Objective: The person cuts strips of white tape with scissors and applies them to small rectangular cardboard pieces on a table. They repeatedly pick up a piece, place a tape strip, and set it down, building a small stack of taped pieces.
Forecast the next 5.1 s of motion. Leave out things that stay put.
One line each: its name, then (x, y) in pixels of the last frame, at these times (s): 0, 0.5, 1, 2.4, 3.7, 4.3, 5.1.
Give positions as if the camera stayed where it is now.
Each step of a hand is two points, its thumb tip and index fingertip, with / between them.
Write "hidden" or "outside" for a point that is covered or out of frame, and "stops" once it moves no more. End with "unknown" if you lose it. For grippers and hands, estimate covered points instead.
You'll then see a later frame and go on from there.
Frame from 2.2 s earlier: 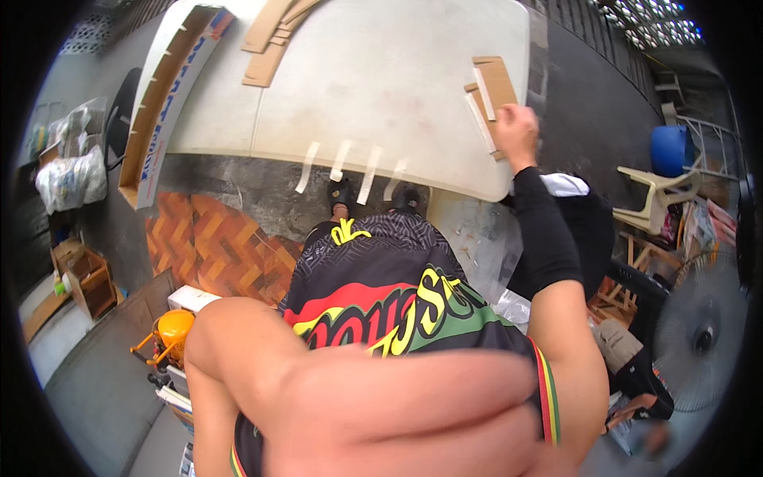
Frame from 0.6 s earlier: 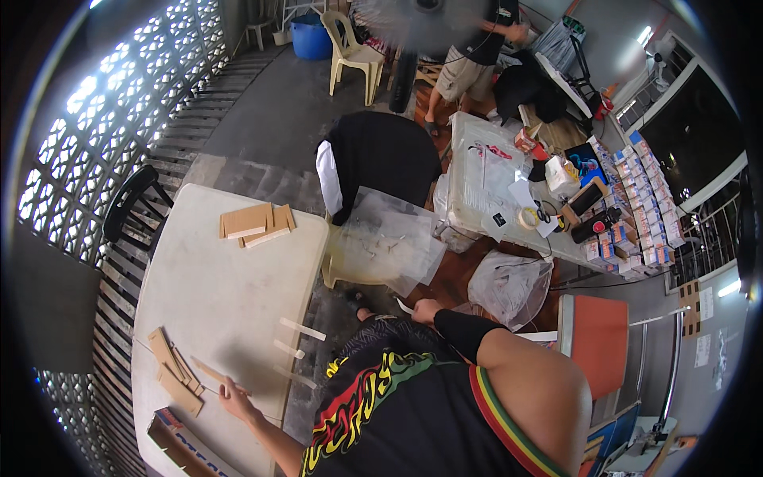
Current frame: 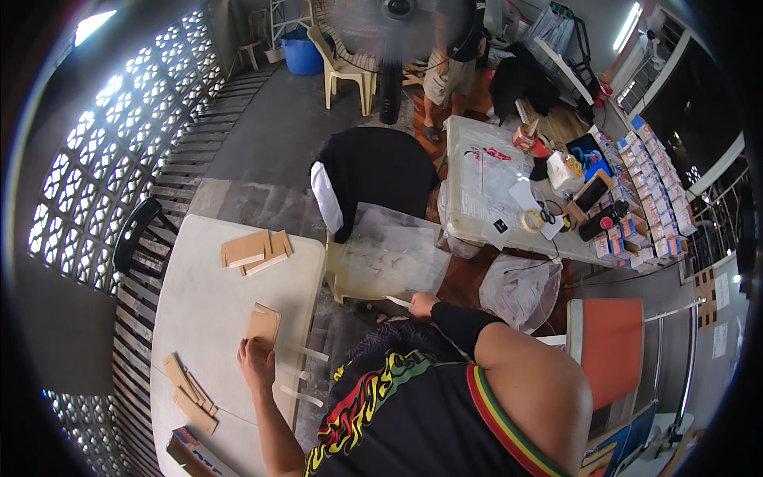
white tape strip: (398, 302) (402, 287) (382, 294) (298, 278) hidden hidden (306, 295)
left hand: (271, 356)/(253, 339) (333, 319)/(324, 303) (349, 320)/(351, 315) (318, 317)/(335, 309) (273, 288)/(282, 290) (278, 295)/(297, 300) (290, 335)/(290, 313)
right hand: (413, 310)/(416, 310) (393, 301)/(395, 301) (364, 313)/(366, 307) (310, 322)/(301, 304) (281, 357)/(302, 343) (288, 353)/(299, 339) (296, 333)/(305, 317)

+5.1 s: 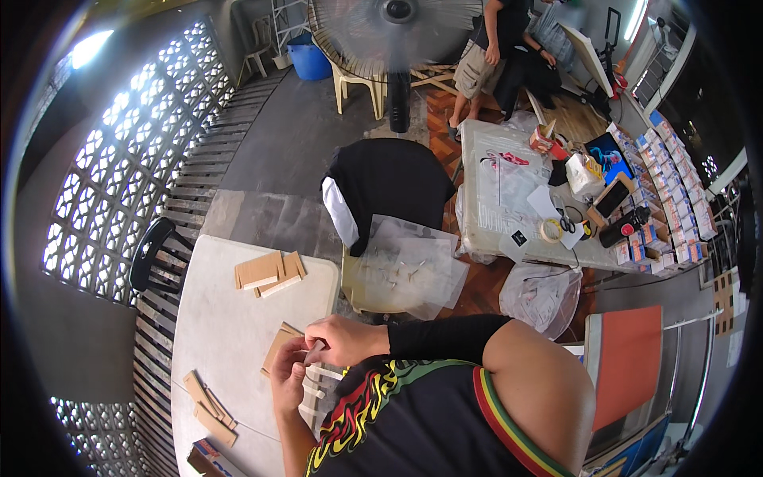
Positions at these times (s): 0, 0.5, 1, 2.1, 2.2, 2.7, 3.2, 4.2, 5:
notched rectangular cardboard piece: (280, 347) (280, 347) (280, 347) (280, 347) (281, 328) (274, 330) (276, 336) (290, 326) (290, 326)
white tape strip: (308, 352) (315, 367) (321, 361) (323, 326) (324, 327) (330, 326) (327, 322) (322, 349) (312, 335)
left hand: (302, 366)/(303, 341) (308, 379)/(308, 374) (316, 384)/(305, 378) (300, 340)/(288, 333) (301, 329)/(291, 324) (298, 330)/(288, 329) (304, 340)/(289, 334) (310, 363)/(313, 367) (301, 352)/(292, 358)
right hand: (309, 362)/(317, 345) (322, 358)/(324, 352) (327, 341)/(326, 337) (330, 309)/(330, 306) (329, 311)/(329, 308) (336, 309)/(337, 306) (337, 305)/(338, 302) (333, 331)/(334, 330) (325, 320)/(326, 313)

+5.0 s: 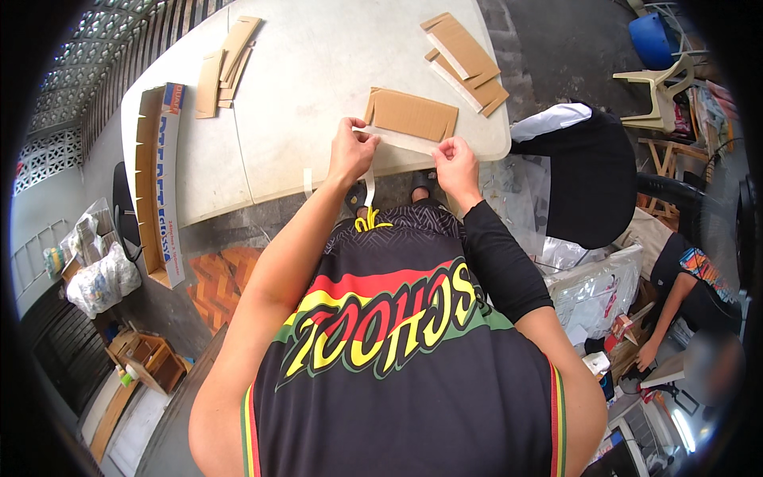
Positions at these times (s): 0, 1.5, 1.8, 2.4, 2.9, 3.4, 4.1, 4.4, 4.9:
white tape strip: (407, 142) (407, 137) (406, 137) (406, 136) (405, 136) (392, 130) (387, 125) stops
left hand: (377, 137)/(363, 128) (376, 130)/(361, 129) (377, 128)/(360, 128) (377, 128)/(363, 129) (373, 129)/(360, 129) (364, 122)/(354, 122) (361, 113)/(352, 117) stops
right hand: (432, 151)/(441, 150) (433, 143)/(444, 143) (433, 142)/(444, 142) (434, 141)/(444, 141) (434, 139)/(439, 139) (426, 134)/(429, 131) stops

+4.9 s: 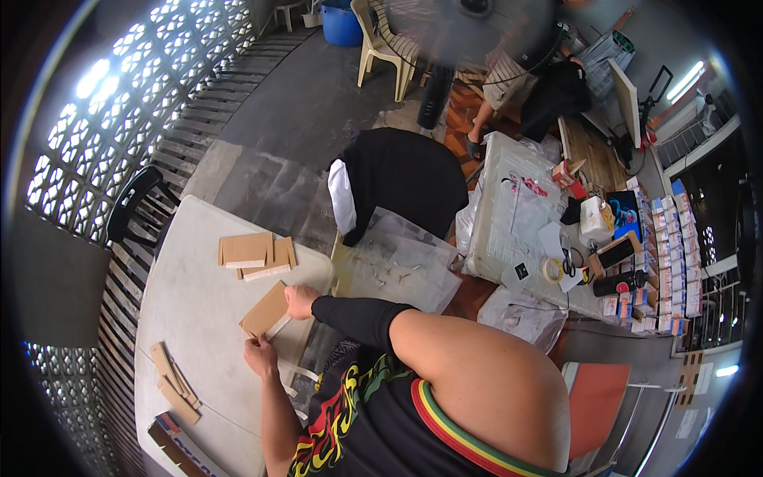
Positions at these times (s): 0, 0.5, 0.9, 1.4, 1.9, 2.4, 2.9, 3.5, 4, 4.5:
left hand: (259, 335)/(258, 341) (260, 338)/(259, 343) (259, 339)/(258, 341) (259, 338)/(255, 339) (285, 342)/(272, 327) (290, 341)/(280, 318) stops

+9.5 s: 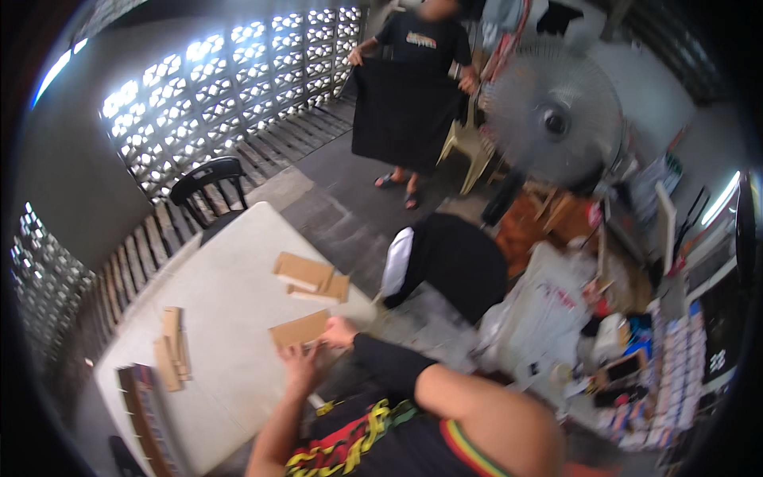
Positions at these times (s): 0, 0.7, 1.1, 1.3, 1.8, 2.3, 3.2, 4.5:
notched rectangular cardboard piece: (300, 330) (300, 330) (300, 330) (300, 330) (309, 325) (302, 328) (301, 329) (309, 344)
left hand: (316, 366)/(316, 342) (309, 365)/(308, 337) (280, 368)/(281, 343) (286, 368)/(285, 343) (286, 369)/(288, 342) (290, 368)/(286, 341) (297, 367)/(293, 346) (284, 315)/(294, 321)
right hand: (316, 337)/(319, 337) (327, 337)/(332, 335) (335, 332)/(340, 331) (343, 324)/(353, 324) (335, 328)/(346, 310) (317, 328)/(320, 318) (321, 334)/(312, 315) (317, 339)/(311, 327)

